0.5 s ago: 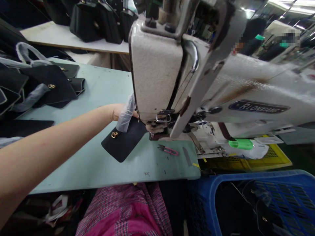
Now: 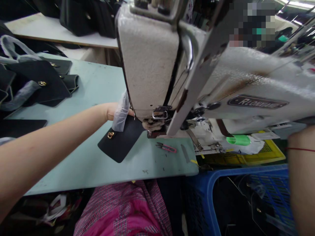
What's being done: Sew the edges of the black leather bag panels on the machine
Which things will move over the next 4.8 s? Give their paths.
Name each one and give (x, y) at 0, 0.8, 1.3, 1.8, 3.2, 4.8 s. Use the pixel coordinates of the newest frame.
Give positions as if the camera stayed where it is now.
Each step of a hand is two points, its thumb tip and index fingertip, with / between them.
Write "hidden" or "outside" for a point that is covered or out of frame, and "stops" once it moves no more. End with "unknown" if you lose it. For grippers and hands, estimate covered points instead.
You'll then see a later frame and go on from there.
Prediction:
black leather bag panel with wrapped handle: hidden (135, 141) (134, 139) (133, 136) (137, 140) (134, 132)

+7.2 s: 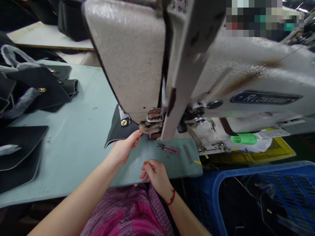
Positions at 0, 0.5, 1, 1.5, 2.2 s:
black leather bag panel with wrapped handle: (122, 125) (116, 130) (113, 151) (115, 146) (106, 149)
left hand: (141, 131)/(136, 139) (141, 132)/(143, 139) (148, 164)/(146, 156) (119, 153)/(123, 127) (125, 152)/(135, 130)
right hand: (145, 163)/(141, 171) (145, 163)/(143, 172) (156, 152)/(152, 156) (142, 136)/(148, 150) (145, 137)/(148, 150)

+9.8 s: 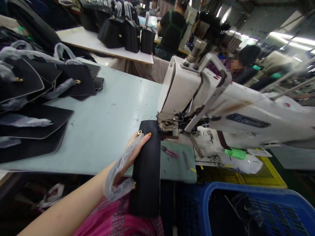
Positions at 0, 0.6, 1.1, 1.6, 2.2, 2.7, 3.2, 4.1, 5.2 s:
black leather bag panel with wrapped handle: (147, 167) (134, 172) (133, 175) (150, 109) (150, 109) (150, 109) (150, 109) hidden hidden
black leather bag panel with wrapped handle: (32, 122) (32, 122) (32, 122) (38, 122) (131, 158) (125, 158) (127, 137) (143, 127) (144, 123)
left hand: (150, 135)/(152, 135) (137, 136)/(136, 137) (127, 151)/(126, 143) (18, 139)/(22, 124) (108, 193)/(122, 185) (122, 180)/(126, 171) (129, 145)/(129, 141) (149, 124)/(149, 121) (150, 126)/(149, 125)

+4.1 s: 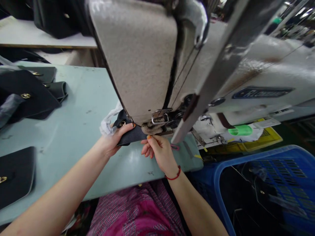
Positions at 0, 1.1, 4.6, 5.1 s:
black leather bag panel with wrapped handle: (131, 130) (129, 126) (103, 150) (110, 145)
pink thread snips: (175, 147) (175, 147) (173, 157) (179, 164)
left hand: (135, 126)/(135, 121) (136, 129)/(136, 126) (113, 104)/(116, 91) (133, 167)/(123, 155)
right hand: (148, 135)/(142, 145) (145, 135)/(137, 147) (173, 157)/(172, 154) (148, 146)/(153, 157)

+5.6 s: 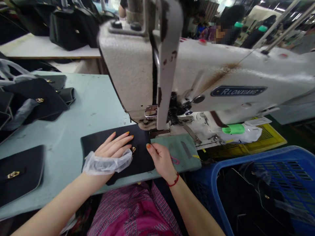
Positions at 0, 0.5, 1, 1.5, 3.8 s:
black leather bag panel with wrapped handle: (118, 151) (109, 149) (117, 144) (117, 147) (116, 142)
left hand: (126, 154)/(131, 149) (127, 151)/(132, 147) (124, 142)/(130, 136) (126, 138)/(128, 129) unknown
right hand: (148, 145)/(154, 157) (148, 143)/(155, 155) (147, 143)/(153, 155) (147, 151)/(146, 162) (145, 138)/(148, 151)

